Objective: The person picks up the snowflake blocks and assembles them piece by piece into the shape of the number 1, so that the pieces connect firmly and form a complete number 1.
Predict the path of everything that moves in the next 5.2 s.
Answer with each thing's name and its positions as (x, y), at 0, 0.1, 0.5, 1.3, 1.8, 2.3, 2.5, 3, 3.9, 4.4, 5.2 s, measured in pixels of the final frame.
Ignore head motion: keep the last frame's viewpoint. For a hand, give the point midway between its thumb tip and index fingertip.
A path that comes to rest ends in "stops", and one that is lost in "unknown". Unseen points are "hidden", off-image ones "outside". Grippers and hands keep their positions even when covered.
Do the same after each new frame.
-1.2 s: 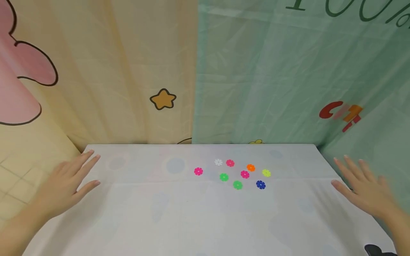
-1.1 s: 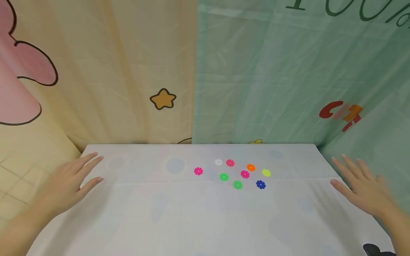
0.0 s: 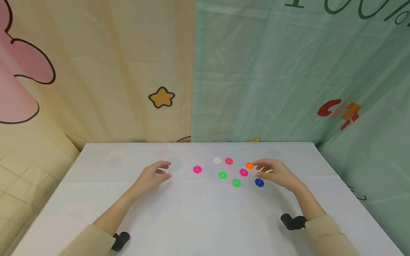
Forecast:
pink snowflake block: (197, 169) (197, 169) (197, 169) (197, 169) (197, 168) (197, 168) (198, 169) (201, 176) (206, 192) (208, 192) (209, 194)
green snowflake block: (223, 175) (223, 175) (223, 175) (223, 175) (222, 174) (221, 175) (221, 175) (219, 177) (216, 185) stops
left hand: (169, 170) (172, 170) (184, 168) (197, 170) (196, 170) (197, 170) (196, 170) (199, 175) (206, 192) stops
right hand: (254, 171) (248, 171) (234, 170) (222, 173) (221, 176) (221, 175) (221, 174) (219, 176) (216, 185) stops

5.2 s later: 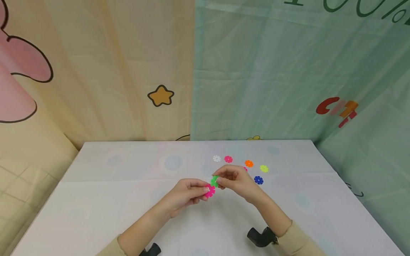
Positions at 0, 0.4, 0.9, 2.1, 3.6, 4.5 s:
pink snowflake block: (209, 191) (211, 192) (209, 193) (206, 194) (206, 202) (205, 196)
green snowflake block: (215, 182) (215, 182) (213, 184) (210, 186) (211, 191) (207, 185)
right hand: (214, 180) (214, 181) (213, 183) (210, 185) (212, 186) (257, 173)

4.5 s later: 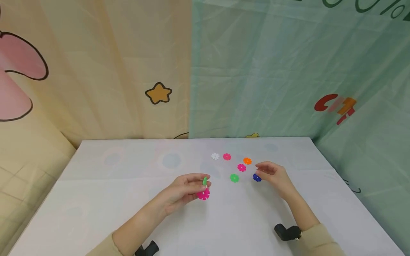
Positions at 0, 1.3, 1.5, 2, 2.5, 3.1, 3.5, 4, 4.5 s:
blue snowflake block: (257, 177) (257, 176) (258, 176) (254, 175) (245, 171) (227, 169) (216, 171) (210, 175) (209, 173)
right hand: (255, 170) (256, 178) (257, 178) (253, 174) (244, 170) (226, 169) (215, 171) (209, 173) (209, 173)

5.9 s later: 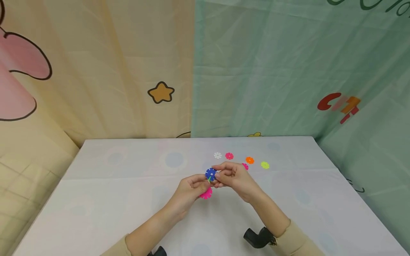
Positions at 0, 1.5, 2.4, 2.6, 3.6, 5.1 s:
pink snowflake block: (206, 193) (205, 198) (199, 195) stops
green snowflake block: (209, 182) (208, 187) (201, 184) stops
blue snowflake block: (211, 175) (210, 180) (204, 176) stops
left hand: (211, 181) (208, 180) (201, 178) stops
right hand: (212, 174) (211, 179) (231, 171) (238, 168) (239, 174) (236, 178)

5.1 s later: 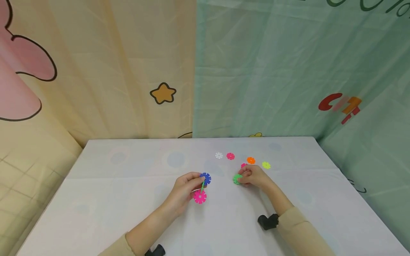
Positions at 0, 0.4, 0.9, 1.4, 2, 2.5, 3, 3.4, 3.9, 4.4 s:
green snowflake block: (238, 179) (233, 177) (226, 175) (221, 174) (217, 173) (216, 172) (214, 173) stops
right hand: (237, 178) (233, 176) (226, 174) (221, 173) (216, 173) (215, 172) (214, 174) (212, 173) (210, 173) (211, 176)

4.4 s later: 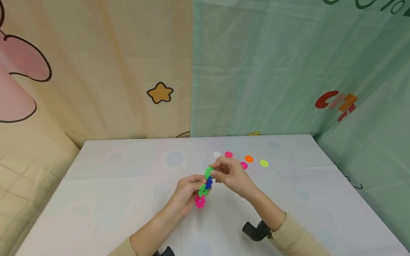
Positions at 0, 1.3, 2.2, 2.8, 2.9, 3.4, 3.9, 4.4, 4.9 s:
pink snowflake block: (200, 201) (207, 209) (205, 211) (203, 209) stops
green snowflake block: (203, 191) (208, 200) (207, 201) (205, 199) stops
blue snowflake block: (208, 183) (210, 191) (208, 193) (207, 190) stops
green snowflake block: (209, 173) (211, 180) (211, 181) (209, 178) stops
right hand: (209, 175) (209, 179) (215, 176) (240, 168) (244, 167) (259, 165) (265, 162) stops

